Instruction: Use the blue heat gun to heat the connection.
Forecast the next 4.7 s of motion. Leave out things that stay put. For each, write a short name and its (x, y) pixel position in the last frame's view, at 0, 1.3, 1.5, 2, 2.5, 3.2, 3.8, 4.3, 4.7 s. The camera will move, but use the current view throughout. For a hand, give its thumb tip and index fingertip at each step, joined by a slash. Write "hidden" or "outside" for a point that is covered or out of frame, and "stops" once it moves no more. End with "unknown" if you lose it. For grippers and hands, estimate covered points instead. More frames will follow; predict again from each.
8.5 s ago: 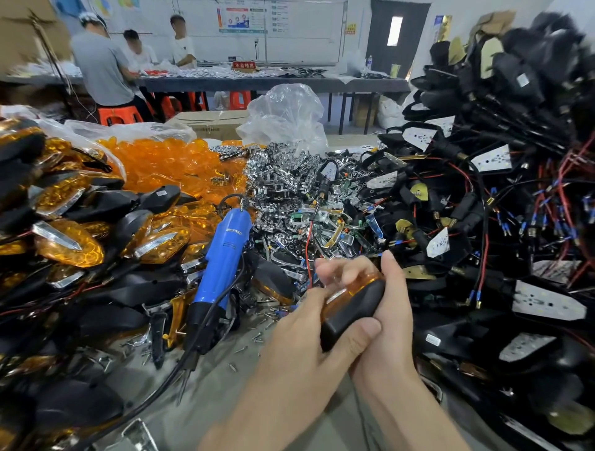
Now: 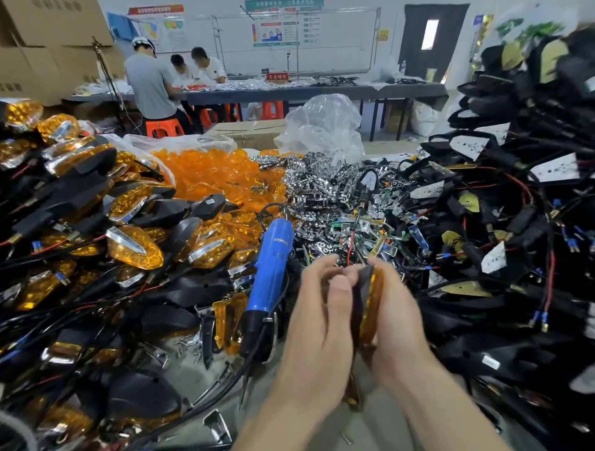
black turn signal lamp with amber lens: (365, 305) (442, 311) (448, 307) (452, 300) (441, 298) (405, 304) (400, 306) (398, 306) (390, 301)
left hand: (342, 280)/(347, 260) (395, 386)/(388, 387) (398, 364)/(398, 339) (378, 357)/(381, 360) (352, 337)/(352, 346) (347, 334)/(357, 327) (343, 330)/(352, 322) (344, 335)/(350, 332) (329, 338)/(350, 328)
right hand: (359, 259)/(350, 268) (420, 244)/(439, 288) (424, 243)/(445, 286) (442, 237)/(449, 269) (451, 235)/(438, 262) (405, 246)/(399, 275) (399, 255)/(392, 281) (399, 255)/(391, 280) (397, 242)/(382, 271)

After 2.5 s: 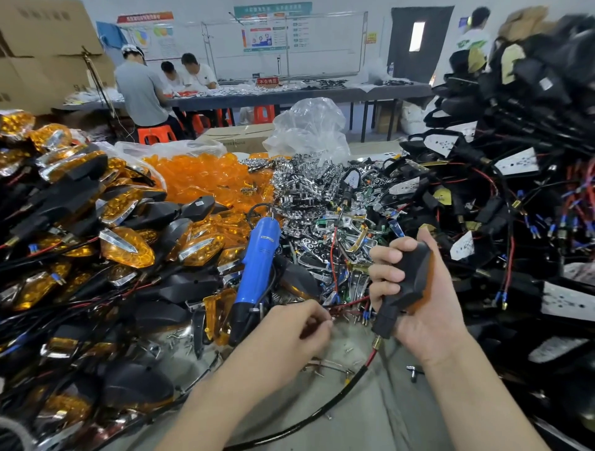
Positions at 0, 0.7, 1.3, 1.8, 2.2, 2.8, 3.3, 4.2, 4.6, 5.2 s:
black turn signal lamp with amber lens: (409, 282) (379, 289) (374, 291) (372, 291) (365, 287) (354, 296) (354, 294) (320, 304) (324, 302) (329, 300)
left hand: (332, 323)/(333, 330) (328, 320)/(338, 314) (324, 316)/(333, 310) (325, 321)/(331, 319) (312, 325)/(332, 314) (328, 316)/(331, 314) (319, 299)/(331, 293) (310, 282)/(313, 274) (314, 283)/(318, 280) (319, 285)/(324, 281)
right hand: (418, 225)/(404, 248) (378, 236)/(371, 262) (373, 245)/(365, 268) (373, 246)/(365, 268) (370, 233)/(357, 260) (341, 244)/(342, 274) (347, 244)/(347, 266) (326, 256)/(314, 279) (342, 260)/(315, 275) (344, 264)/(316, 277)

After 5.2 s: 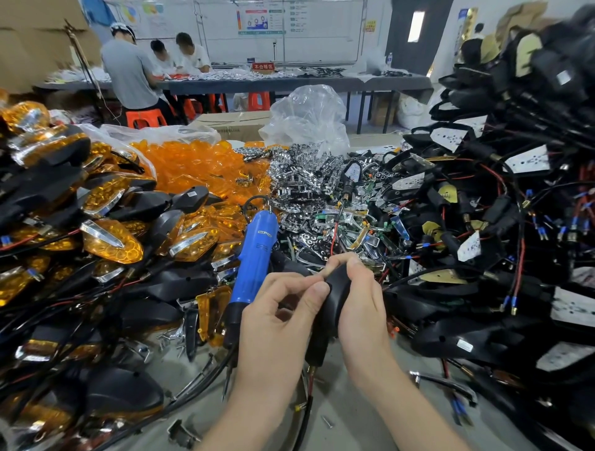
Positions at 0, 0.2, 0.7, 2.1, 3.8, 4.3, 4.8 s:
black turn signal lamp with amber lens: (332, 302) (338, 299) (346, 297) (348, 297) (334, 291) (331, 290) (329, 293)
blue electric screwdriver: (252, 268) (252, 268) (252, 268) (254, 259) (208, 209) (206, 203) (204, 197)
left hand: (323, 287)/(328, 282) (326, 288)/(331, 277) (325, 284)/(338, 270) (268, 260)/(236, 261) (205, 173)/(219, 192) unknown
right hand: (349, 263)/(319, 277) (349, 263)/(322, 275) (352, 259)/(339, 271) (349, 250)/(347, 270) (338, 250)/(329, 266) (333, 253)/(327, 268) (335, 258)/(326, 271)

